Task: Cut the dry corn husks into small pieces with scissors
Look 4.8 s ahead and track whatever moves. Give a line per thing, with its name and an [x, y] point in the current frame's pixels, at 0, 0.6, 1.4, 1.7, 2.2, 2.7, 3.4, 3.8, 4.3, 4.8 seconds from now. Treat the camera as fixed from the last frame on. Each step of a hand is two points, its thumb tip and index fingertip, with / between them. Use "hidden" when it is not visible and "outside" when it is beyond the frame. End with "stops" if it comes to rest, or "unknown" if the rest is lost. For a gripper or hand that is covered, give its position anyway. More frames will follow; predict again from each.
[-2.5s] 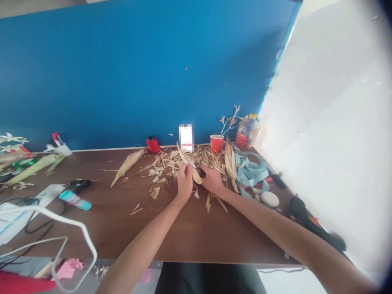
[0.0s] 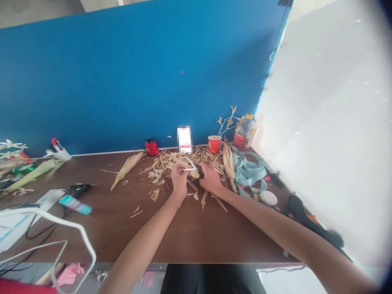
left hand: [189, 168]/[182, 163] [189, 168]/[186, 165] [186, 167]/[182, 167] [185, 166]/[181, 167] [188, 168]/[184, 168] [189, 168]/[185, 169] [189, 169]/[187, 168] [191, 170]/[190, 169] [192, 171]/[192, 172] [194, 171]/[195, 172]

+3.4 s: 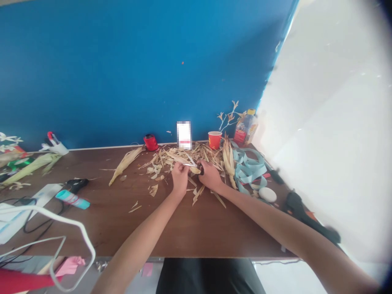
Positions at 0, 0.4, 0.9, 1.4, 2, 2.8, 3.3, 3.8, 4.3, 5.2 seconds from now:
left hand: [189, 165]/[187, 164] [190, 166]/[189, 165] [192, 167]/[192, 168] [194, 167]/[194, 168] [192, 168]/[191, 172] [191, 170]/[190, 174] [193, 170]/[193, 174] [194, 168]/[193, 174] [185, 162]/[189, 165] [186, 162]/[191, 165]

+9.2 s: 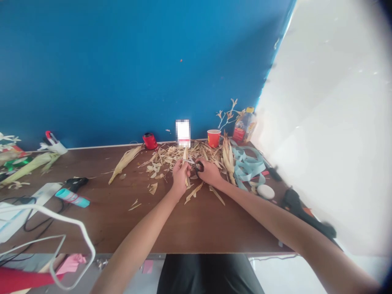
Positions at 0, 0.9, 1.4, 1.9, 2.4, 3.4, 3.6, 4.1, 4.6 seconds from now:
black-handled scissors: [196, 165] [202, 162] [199, 162] [195, 162] [196, 164] [196, 164] [196, 164] [203, 165] [205, 164]

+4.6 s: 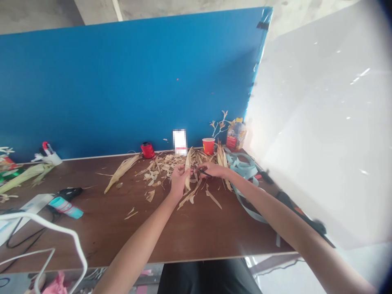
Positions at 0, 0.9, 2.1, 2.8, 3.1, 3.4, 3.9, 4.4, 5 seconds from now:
long dry corn husk: [188, 167] [192, 169] [190, 187] stops

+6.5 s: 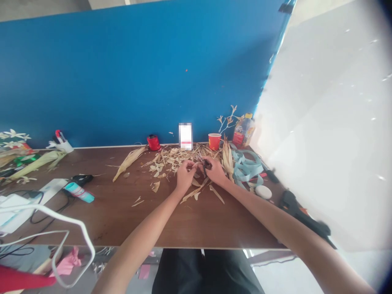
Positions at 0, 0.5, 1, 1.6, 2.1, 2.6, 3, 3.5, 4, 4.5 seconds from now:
small corn husk piece: [194, 165] [194, 165] [195, 164] [192, 164] [191, 163] [191, 164] [190, 164] [186, 163] [182, 163] [181, 163]
left hand: [197, 166]/[196, 165] [197, 166]/[195, 164] [198, 165]/[196, 163] [192, 162]/[194, 166] [193, 164]/[195, 165] [192, 164]/[195, 166] [191, 162]/[193, 167] [188, 161]/[190, 165] [185, 161]/[187, 163] [183, 160]/[185, 163]
right hand: [203, 166]/[200, 158] [202, 170]/[198, 163] [200, 169]/[199, 164] [203, 171]/[198, 161] [202, 171]/[199, 162] [202, 171]/[198, 162] [203, 171]/[196, 165] [204, 171]/[197, 168] stops

